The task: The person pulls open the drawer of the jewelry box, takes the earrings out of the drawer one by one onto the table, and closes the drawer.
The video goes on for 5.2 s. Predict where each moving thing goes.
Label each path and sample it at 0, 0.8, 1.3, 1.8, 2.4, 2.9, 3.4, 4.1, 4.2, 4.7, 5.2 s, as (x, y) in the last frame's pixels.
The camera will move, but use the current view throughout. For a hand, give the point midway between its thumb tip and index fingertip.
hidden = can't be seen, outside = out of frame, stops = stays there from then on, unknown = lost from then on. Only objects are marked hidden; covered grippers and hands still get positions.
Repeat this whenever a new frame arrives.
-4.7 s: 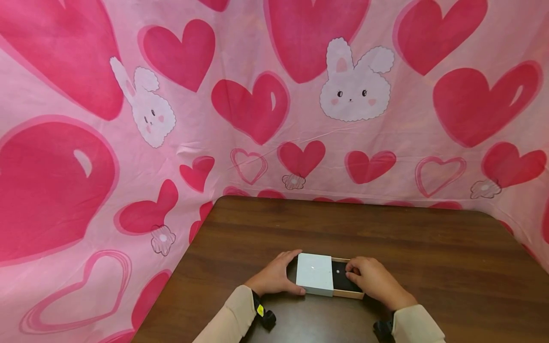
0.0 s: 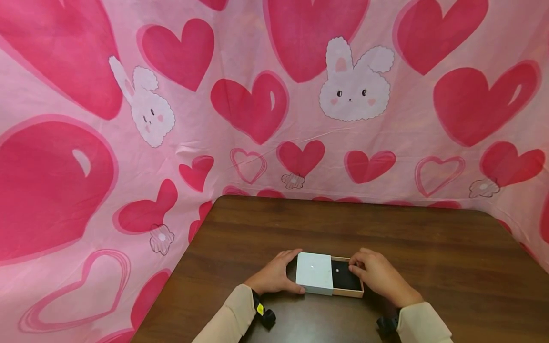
right hand: (351, 271) (354, 268) (357, 266) (358, 266) (361, 266) (364, 263) (367, 262) (373, 260) (374, 260) (377, 261) (381, 261)

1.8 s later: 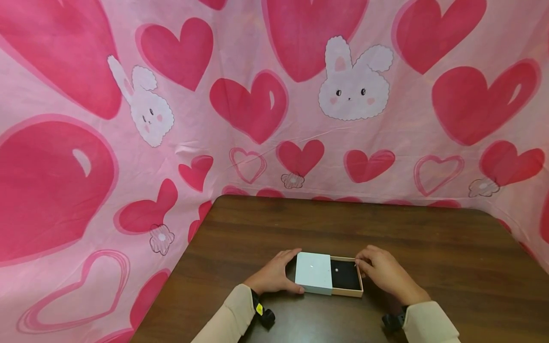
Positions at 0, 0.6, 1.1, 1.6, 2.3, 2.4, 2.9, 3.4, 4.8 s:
right hand: (358, 265) (360, 265) (363, 263) (367, 261) (372, 259) (373, 259) (377, 261) (381, 261) (392, 260)

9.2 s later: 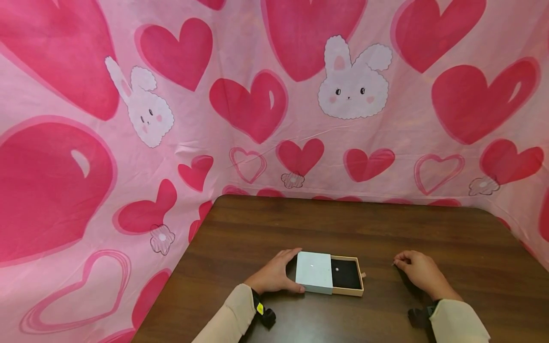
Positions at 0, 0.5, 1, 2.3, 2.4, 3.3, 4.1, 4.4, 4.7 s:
right hand: (398, 265) (400, 264) (401, 264) (393, 258) (392, 258) (382, 259) (375, 260) (373, 260) (370, 261)

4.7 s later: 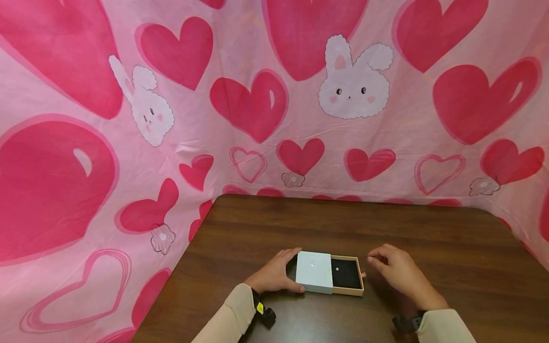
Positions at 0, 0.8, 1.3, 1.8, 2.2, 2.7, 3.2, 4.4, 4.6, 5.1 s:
right hand: (370, 261) (361, 264) (354, 268) (351, 268) (346, 269) (344, 270) (341, 271) (339, 276) stops

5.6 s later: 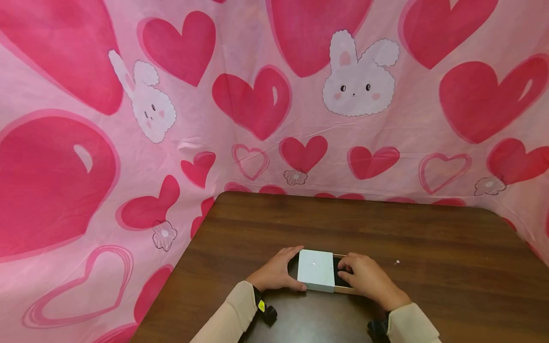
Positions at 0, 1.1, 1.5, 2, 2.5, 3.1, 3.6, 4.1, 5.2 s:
right hand: (339, 276) (340, 274) (340, 274) (341, 273) (341, 273) (342, 270) (345, 269) (346, 267) (355, 267)

